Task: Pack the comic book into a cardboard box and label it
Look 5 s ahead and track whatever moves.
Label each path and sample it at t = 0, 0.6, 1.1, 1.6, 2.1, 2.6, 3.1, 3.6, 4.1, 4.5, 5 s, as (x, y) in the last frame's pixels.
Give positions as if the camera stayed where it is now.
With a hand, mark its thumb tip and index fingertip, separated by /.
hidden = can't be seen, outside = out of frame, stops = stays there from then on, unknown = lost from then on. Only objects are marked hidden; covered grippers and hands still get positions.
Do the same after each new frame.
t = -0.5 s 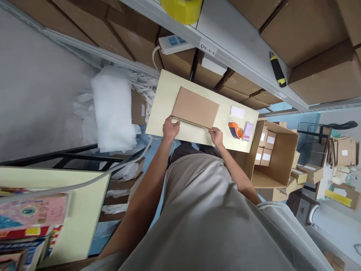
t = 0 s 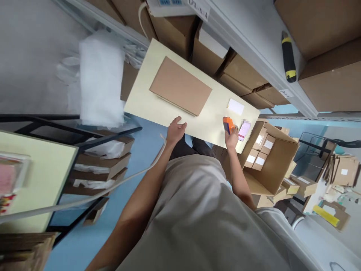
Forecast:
brown cardboard box: (180, 87) (180, 87) (180, 87) (180, 87) (180, 87) (180, 87) (180, 87) (180, 87) (173, 83) (187, 85) (189, 87)
orange and blue tape dispenser: (228, 125) (218, 125) (212, 131) (208, 138) (209, 143) (212, 141) (216, 128) (216, 123) (216, 127) (208, 130) (226, 129)
left hand: (186, 124)/(182, 117) (213, 137)/(210, 134) (211, 142)/(207, 140) (200, 132)/(199, 129) (204, 136)/(200, 135) (194, 133)/(192, 134) (184, 115)/(181, 117) (183, 107)/(180, 109) (189, 106)/(180, 103) (192, 109)/(179, 96) (193, 110)/(181, 96)
right hand: (227, 131)/(230, 127) (216, 131)/(214, 131) (210, 139)/(207, 139) (210, 145)/(208, 142) (212, 150)/(213, 150) (214, 147)/(219, 148) (213, 134)/(219, 135) (213, 129)/(217, 130) (213, 132)/(217, 133) (206, 135)/(210, 136) (223, 133)/(226, 133)

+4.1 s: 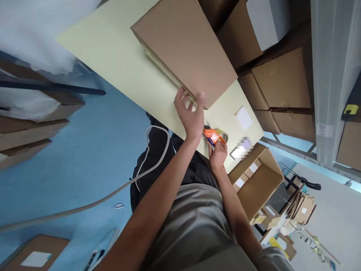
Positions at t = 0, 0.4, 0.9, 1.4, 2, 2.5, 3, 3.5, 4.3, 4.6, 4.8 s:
brown cardboard box: (185, 51) (205, 66) (206, 72) (210, 82) (194, 87) (194, 90) (197, 88) (194, 82) (189, 84) stops
orange and blue tape dispenser: (215, 136) (204, 137) (227, 145) (232, 123) (192, 130) (202, 147) (221, 126) (196, 127) (222, 123) (233, 120) (229, 127)
left hand: (196, 96)/(182, 86) (199, 102)/(186, 76) (198, 104)/(188, 78) (196, 108)/(195, 85) (222, 103)/(215, 76) (219, 107)/(221, 82) (221, 112)/(215, 95) (200, 121)/(208, 109) (193, 120)/(199, 111) stops
right hand: (208, 141)/(212, 143) (198, 142)/(202, 144) (220, 147)/(223, 148) (226, 127)/(228, 124) (183, 133)/(177, 129) (200, 152)/(197, 142) (217, 129)/(216, 123) (189, 130)/(181, 129) (213, 122)/(214, 122) (225, 120)/(223, 120) (222, 131)/(223, 125)

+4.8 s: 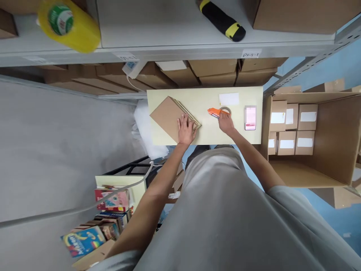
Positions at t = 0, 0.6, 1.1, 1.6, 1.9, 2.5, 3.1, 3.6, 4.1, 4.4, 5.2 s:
brown cardboard box: (174, 119) (173, 119) (179, 123) (183, 125) (186, 129) (178, 112) (180, 113) (175, 113) stops
orange and blue tape dispenser: (219, 113) (218, 114) (218, 114) (218, 114) (218, 114) (218, 114) (218, 112) (214, 109) (184, 63) outside (143, 25)
left hand: (195, 130)/(195, 122) (196, 131)/(194, 119) (175, 97)/(171, 98) (160, 121)/(166, 125) (174, 131)/(172, 134) (169, 126)/(163, 123) (169, 129)/(161, 118) (199, 122)/(201, 117) (180, 87)/(183, 85) (159, 57)/(155, 46) (215, 111)/(215, 106)
right hand: (219, 119)/(219, 114) (198, 123)/(195, 122) (205, 124)/(199, 130) (199, 126)/(199, 130) (197, 127)/(203, 128) (192, 126)/(197, 122) (217, 121)/(218, 113) (214, 116)/(217, 113) (175, 80)/(183, 76) (126, 15)/(136, 2) (235, 100)/(236, 100)

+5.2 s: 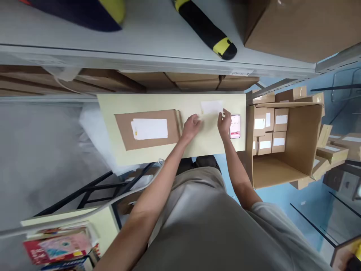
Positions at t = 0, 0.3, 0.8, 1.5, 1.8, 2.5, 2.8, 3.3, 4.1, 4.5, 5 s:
white shipping label: (212, 107) (211, 107) (212, 106) (221, 107) (228, 107) (229, 107) (231, 110) (232, 115) (233, 115) (241, 116) (196, 123)
left hand: (200, 121)/(199, 115) (204, 116)/(203, 112) (203, 114)/(202, 110) (216, 114)/(219, 109) (217, 118)/(220, 106) (217, 121)/(220, 105) (218, 123)/(220, 104) (212, 126)/(212, 113) (215, 127)/(221, 112) (216, 126)/(221, 111) (197, 134)/(203, 133)
right hand: (220, 110)/(221, 108) (220, 110)/(221, 107) (218, 111)/(220, 108) (224, 101)/(221, 105) (234, 101)/(232, 105) (237, 104)/(234, 107) (240, 109)/(238, 112) (240, 116)/(237, 118) (240, 116)/(236, 119) (246, 117)/(242, 120) (196, 136)/(193, 133)

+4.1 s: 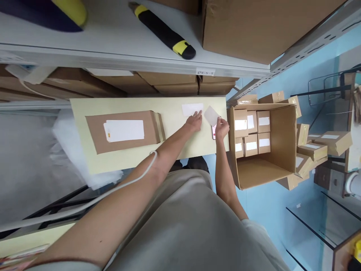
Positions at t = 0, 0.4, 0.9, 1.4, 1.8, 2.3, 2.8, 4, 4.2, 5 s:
white shipping label: (212, 116) (219, 117) (169, 119) (123, 146) (89, 156) (54, 136) (17, 138) outside outside (24, 165)
left hand: (198, 129)/(203, 115) (198, 128)/(203, 115) (167, 131)/(177, 132) (112, 157)/(127, 150) (68, 154)/(96, 148) (23, 173)/(80, 156) (16, 185)/(52, 170) outside/(42, 173) outside/(37, 174) (49, 179)/(53, 178)
right hand: (220, 117)/(216, 120) (226, 118)/(223, 122) (171, 136)/(168, 133) (134, 146)/(136, 143) (87, 181)/(97, 169) (59, 173)/(75, 145) (25, 176)/(56, 143) outside/(34, 155) outside/(33, 157) (26, 183)/(61, 177)

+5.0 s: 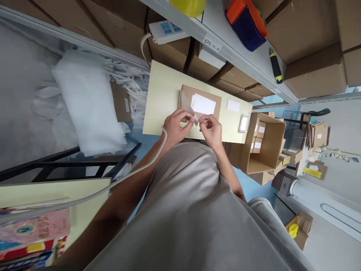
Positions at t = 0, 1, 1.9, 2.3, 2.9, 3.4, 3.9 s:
white shipping label: (189, 106) (203, 117) (201, 121) (214, 126) (212, 126) (214, 126) (211, 119)
label backing paper: (192, 114) (134, 82) hidden hidden hidden hidden hidden
left hand: (193, 120)/(192, 121) (153, 86)/(146, 83) (198, 123)/(193, 123) (214, 128)/(207, 129) (212, 124)/(201, 119) (212, 124)/(206, 126) (205, 121)/(198, 122)
right hand: (198, 117)/(199, 121) (211, 118)/(211, 123) (204, 133)/(201, 132) (217, 128)/(217, 130) (218, 128)/(216, 130) (220, 127)/(219, 123) (221, 120)/(218, 120)

